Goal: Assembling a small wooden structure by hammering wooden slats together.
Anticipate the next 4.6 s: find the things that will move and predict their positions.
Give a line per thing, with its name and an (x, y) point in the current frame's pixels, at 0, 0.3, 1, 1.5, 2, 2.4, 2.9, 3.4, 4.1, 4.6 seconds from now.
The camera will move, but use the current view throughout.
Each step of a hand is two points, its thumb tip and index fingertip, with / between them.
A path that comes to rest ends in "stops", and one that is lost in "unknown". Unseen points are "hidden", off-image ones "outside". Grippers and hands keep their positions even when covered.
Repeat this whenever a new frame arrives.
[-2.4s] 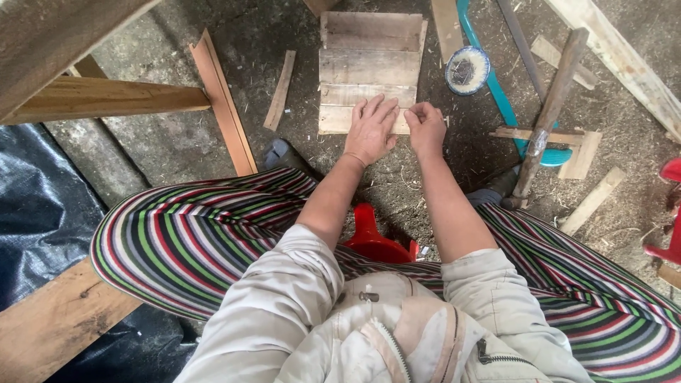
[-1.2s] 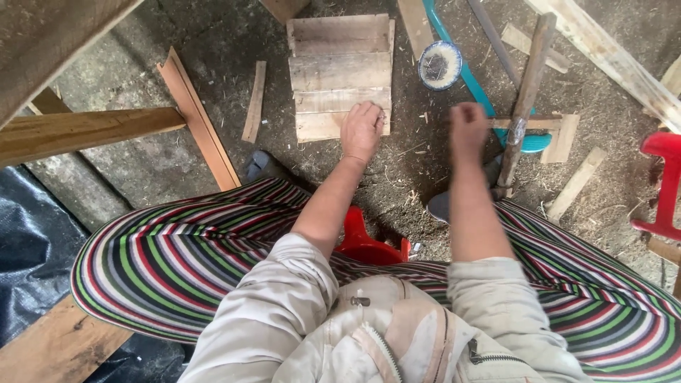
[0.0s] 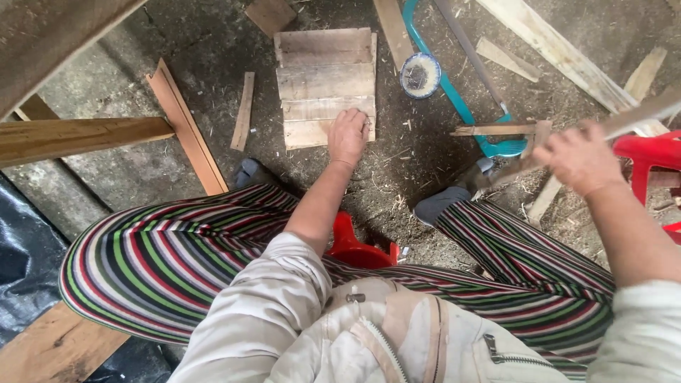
claw hammer with wooden handle: (575, 140) (477, 112) (396, 120) (397, 144) (396, 144) (397, 142) (395, 141) (393, 137) stops
left hand: (364, 123)/(365, 124) (365, 123)/(366, 123) (369, 123)/(366, 122) (370, 125)/(366, 124) (371, 124)/(366, 125) (371, 125)/(367, 125) (371, 126)/(366, 123) (348, 133)/(353, 116) (347, 128)/(354, 115) (348, 127)/(352, 114)
right hand: (577, 183)/(544, 156) (488, 140)/(506, 128) (382, 159)/(394, 141) (391, 171)/(407, 162) (395, 171)/(411, 160) (397, 170)/(412, 159) (394, 169)/(408, 161) (392, 165)/(407, 155) stops

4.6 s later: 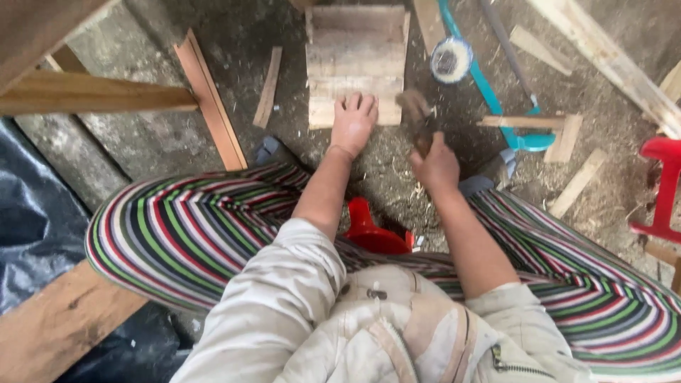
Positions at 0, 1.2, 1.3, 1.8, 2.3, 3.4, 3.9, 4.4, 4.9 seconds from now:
claw hammer with wooden handle: (418, 123) (428, 115) (427, 117) (419, 124) (420, 125) (422, 126) (416, 117) (418, 110) (418, 107)
left hand: (372, 112)/(377, 99) (371, 113)/(376, 100) (375, 126)/(376, 100) (385, 116)/(384, 102) (387, 109)/(388, 107) (372, 126)/(377, 104) (373, 124)/(378, 99) (374, 115)/(378, 97) (374, 121)/(377, 98)
right hand: (414, 155)/(430, 143) (421, 144)/(439, 138) (420, 147)/(434, 142) (416, 154)/(428, 145) (417, 155)/(428, 148) (416, 155)/(426, 149) (416, 147)/(433, 139) (420, 142)/(436, 135) (417, 139)/(435, 130)

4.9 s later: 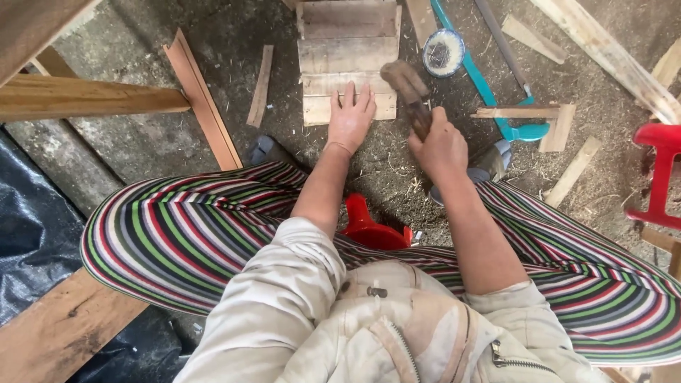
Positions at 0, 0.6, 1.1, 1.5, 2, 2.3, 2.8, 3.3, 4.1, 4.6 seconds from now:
left hand: (370, 117)/(372, 94) (368, 108)/(373, 95) (370, 108)/(373, 94) (367, 103)/(373, 92) (366, 104)/(372, 92) (366, 103)/(373, 91) (365, 102)/(373, 89) (365, 99)/(372, 87) (371, 105)/(373, 87) (372, 116)/(370, 92)

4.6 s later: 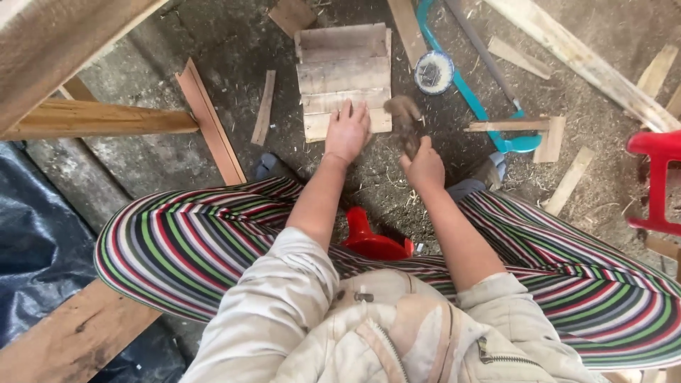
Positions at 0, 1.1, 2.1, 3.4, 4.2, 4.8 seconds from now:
claw hammer with wooden handle: (408, 128) (422, 143) (479, 155) (487, 181) stops
left hand: (370, 131)/(367, 109) (320, 97)/(303, 97) (301, 121)/(296, 123) (440, 65)/(436, 60) (435, 80)/(435, 77) (452, 77)/(450, 74)
right hand: (404, 156)/(419, 147) (414, 152)/(426, 147) (487, 129)/(495, 133) (505, 157)/(503, 163) stops

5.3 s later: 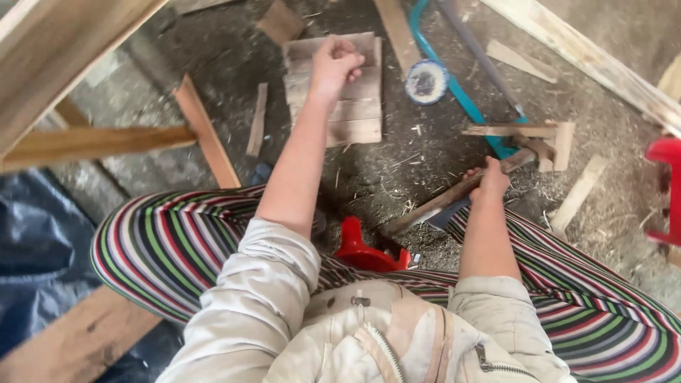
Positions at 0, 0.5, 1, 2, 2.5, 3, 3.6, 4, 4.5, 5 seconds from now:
claw hammer with wooden handle: (468, 187) (441, 151) (373, 120) (304, 133) (301, 133) (298, 130) (308, 125) (323, 131) stops
left hand: (358, 60)/(351, 51) (281, 124)/(280, 125) (288, 127)/(286, 125) (283, 127)/(281, 129) (281, 129)/(278, 130) (286, 134)/(289, 140) (287, 132)/(289, 136) (280, 130)/(276, 126) (286, 124)/(280, 128) (288, 131)/(277, 133)
right hand: (491, 159)/(490, 161) (454, 115)/(463, 122) (358, 111)/(368, 111) (304, 155)/(325, 147) (299, 155)/(319, 145) (296, 155)/(318, 144) (306, 150)/(324, 141) (320, 151)/(340, 146) stops

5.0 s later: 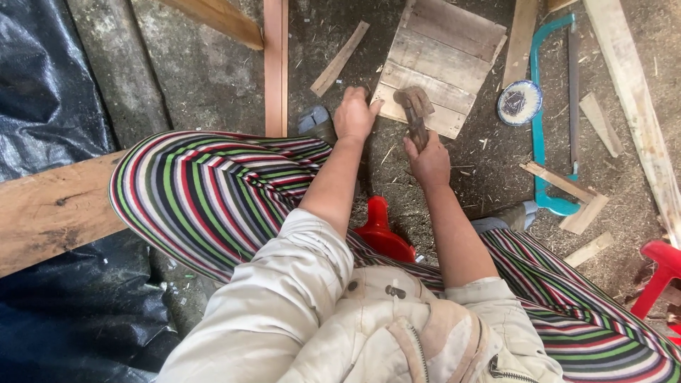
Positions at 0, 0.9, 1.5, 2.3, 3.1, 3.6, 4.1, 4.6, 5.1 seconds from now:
claw hammer with wooden handle: (416, 120) (409, 106) (402, 109) (403, 111) (404, 118) (396, 114) (401, 111) (433, 140) (437, 155)
small wooden slat box: (438, 65) (438, 65) (438, 65) (438, 65) (438, 65) (438, 65) (438, 65) (447, 64) (460, 67)
left hand: (380, 104)/(366, 100) (374, 103)/(368, 107) (374, 102)/(368, 105) (374, 100)/(368, 102) (372, 104)/(366, 107) (372, 106)/(367, 110) (372, 107)/(366, 110) (382, 113)/(381, 115) (402, 126)/(396, 128)
right hand: (404, 140)/(422, 144) (399, 130)/(420, 132) (393, 133)/(413, 131) (393, 129)/(412, 134) (393, 135)/(409, 141) (387, 136)/(408, 136) (385, 131)/(405, 132) (421, 141)/(430, 151) (424, 149)/(425, 162)

